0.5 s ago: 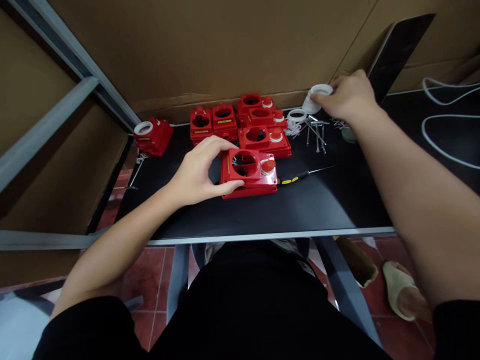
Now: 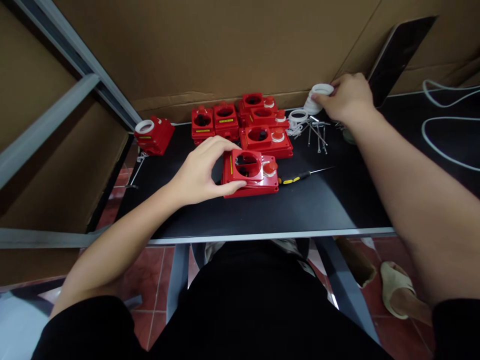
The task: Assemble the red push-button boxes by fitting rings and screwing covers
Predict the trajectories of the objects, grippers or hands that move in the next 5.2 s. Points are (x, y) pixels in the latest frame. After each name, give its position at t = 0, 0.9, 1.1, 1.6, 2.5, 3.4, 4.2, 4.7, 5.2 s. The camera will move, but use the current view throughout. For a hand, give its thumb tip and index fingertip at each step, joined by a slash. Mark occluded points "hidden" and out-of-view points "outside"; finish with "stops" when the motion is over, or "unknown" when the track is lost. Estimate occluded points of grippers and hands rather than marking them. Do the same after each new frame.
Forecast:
thin white plastic ring: (298, 116) (308, 89) (317, 79) (329, 77) hidden (326, 81) stops
red push-button box with open hole: (251, 174) (251, 172) (251, 172) (251, 172) (251, 172) (250, 170) (250, 174) (250, 176) (216, 187)
left hand: (247, 186)/(240, 156) (246, 186)/(239, 155) (246, 185)/(238, 154) (247, 185)/(239, 155) (246, 186)/(240, 155) (239, 178)/(235, 151) (244, 186)/(236, 162) (239, 197)/(238, 167) (195, 191)/(213, 170)

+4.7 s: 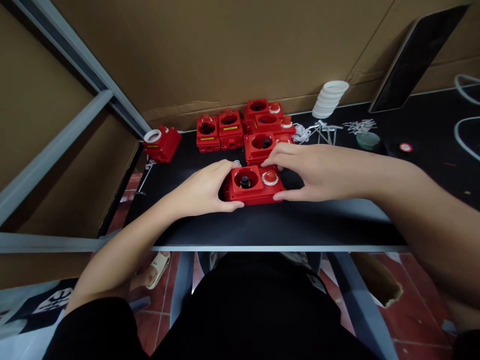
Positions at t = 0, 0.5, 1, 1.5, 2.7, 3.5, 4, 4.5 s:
red push-button box with open hole: (254, 184) (218, 194) (213, 186) (218, 185) (216, 164) (235, 161) stops
loose white string: (236, 163) (236, 163) (236, 165) (294, 153) (302, 134) stops
left hand: (242, 206)/(242, 175) (198, 199)/(216, 178) (211, 181)/(205, 170) (221, 200)/(220, 176) (214, 186)/(204, 143) (232, 188)/(219, 142) (176, 160)/(153, 135) (158, 182)/(145, 176)
right hand: (274, 196)/(260, 173) (271, 206)/(269, 198) (247, 190)/(235, 176) (304, 122)/(302, 136) (317, 114)/(304, 116) (314, 119)/(306, 120) (309, 123)/(301, 125) (306, 127)/(301, 130)

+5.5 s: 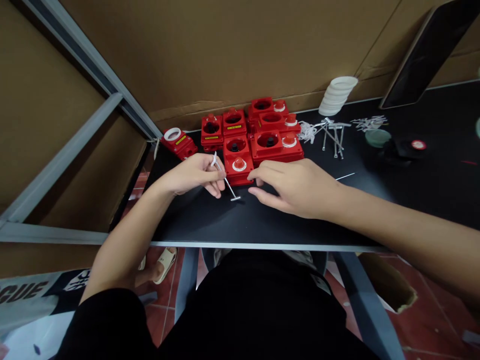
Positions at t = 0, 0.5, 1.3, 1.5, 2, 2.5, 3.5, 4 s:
white tether string: (215, 160) (223, 166) (235, 197) (243, 203) (241, 190) (242, 193) (251, 195) (253, 199)
small metal T-shaped hammer: (230, 188) (238, 189) (246, 203) (254, 208) (251, 198) (250, 198) (252, 199) hidden
left hand: (238, 181)/(222, 177) (253, 185)/(233, 186) (234, 205)/(238, 202) (241, 209)/(244, 212) (249, 202)/(249, 193) (248, 201)/(242, 200) (251, 199)/(249, 200) (252, 200)/(250, 203)
right hand: (251, 187)/(254, 182) (241, 200)/(245, 198) (256, 211)/(273, 223) (260, 215)/(281, 221) (256, 205)/(261, 211) (248, 204)/(254, 193) (258, 195)/(256, 199) (258, 194)/(258, 199)

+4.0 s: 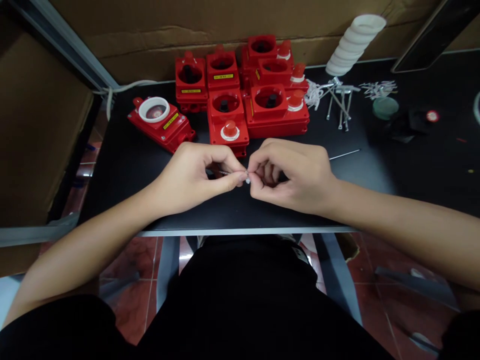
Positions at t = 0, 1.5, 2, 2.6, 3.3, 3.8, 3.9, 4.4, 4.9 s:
white tether string: (247, 179) (242, 177) (240, 174) (239, 175) (238, 174) (238, 174) (238, 174) (240, 172) (238, 169)
left hand: (244, 180)/(242, 183) (233, 179)/(231, 179) (230, 177)/(232, 179) (229, 181)/(231, 182) (230, 180)/(233, 180) (227, 179)/(230, 177) (226, 177)/(230, 176) (228, 177)/(230, 177) (232, 176)/(228, 175)

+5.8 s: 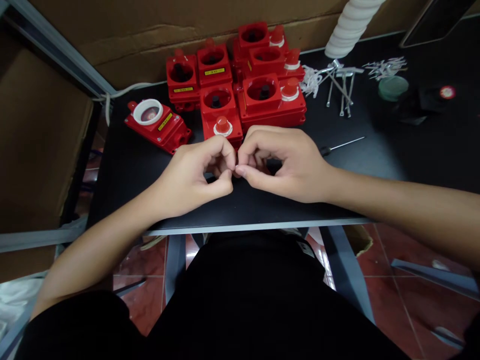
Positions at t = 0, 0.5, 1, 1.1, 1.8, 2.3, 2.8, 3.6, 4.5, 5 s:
white tether string: (235, 171) (242, 162) (241, 160) (241, 160) (242, 158) (249, 145) (231, 148) hidden (230, 162) (228, 165)
small metal T-shaped hammer: (246, 172) (250, 174) (250, 174) (250, 174) (250, 174) (250, 174) (243, 172) (235, 156) outside (395, 2)
left hand: (232, 179)/(230, 176) (237, 168)/(236, 170) (234, 168)/(230, 173) (235, 167)/(230, 173) (235, 166)/(225, 176) (235, 163)/(230, 169) (225, 145)/(227, 156) unknown
right hand: (237, 171)/(245, 173) (244, 165)/(258, 165) (248, 164)/(256, 177) (249, 166)/(260, 179) (251, 151)/(272, 174) (264, 122)/(283, 163) (244, 177)/(243, 169) (244, 161)/(242, 170) outside/(367, 1) (377, 8)/(379, 15)

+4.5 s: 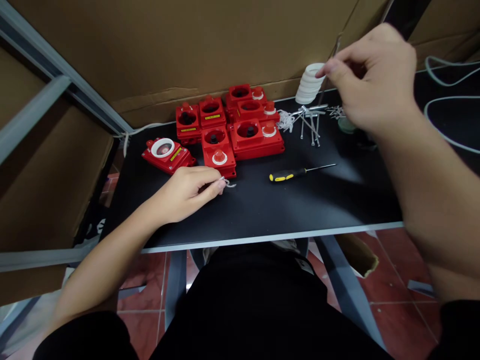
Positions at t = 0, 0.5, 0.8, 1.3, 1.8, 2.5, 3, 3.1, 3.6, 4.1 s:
red push-button box with white ring: (168, 156) (168, 156) (168, 156) (168, 156) (176, 162) (173, 160) (167, 168) (169, 169) (169, 185) (205, 201)
white tether string: (228, 184) (226, 187) (226, 190) (227, 194) (207, 195) stops
small metal T-shaped hammer: (331, 68) (335, 75) (317, 99) (303, 124) hidden hidden hidden hidden hidden hidden
black and yellow screwdriver: (295, 173) (295, 173) (295, 173) (295, 173) (295, 173) (285, 177) (310, 159) (318, 146) (307, 137) (259, 138)
left hand: (226, 184)/(219, 198) (227, 187)/(219, 199) (228, 188)/(220, 199) (225, 187)/(225, 194) (163, 147)/(176, 145) (160, 152)/(171, 147) (153, 168)/(173, 149) (154, 176)/(179, 155) (171, 197)/(183, 176) (218, 218)/(206, 182)
right hand: (319, 72)/(315, 76) (324, 78)/(327, 81) (323, 96)/(316, 93) (309, 110)/(303, 110) (290, 153)/(285, 161) (282, 191)/(281, 176) (300, 186)/(300, 162) (316, 158)/(313, 142) (314, 119)/(312, 133) (271, 101)/(248, 121)

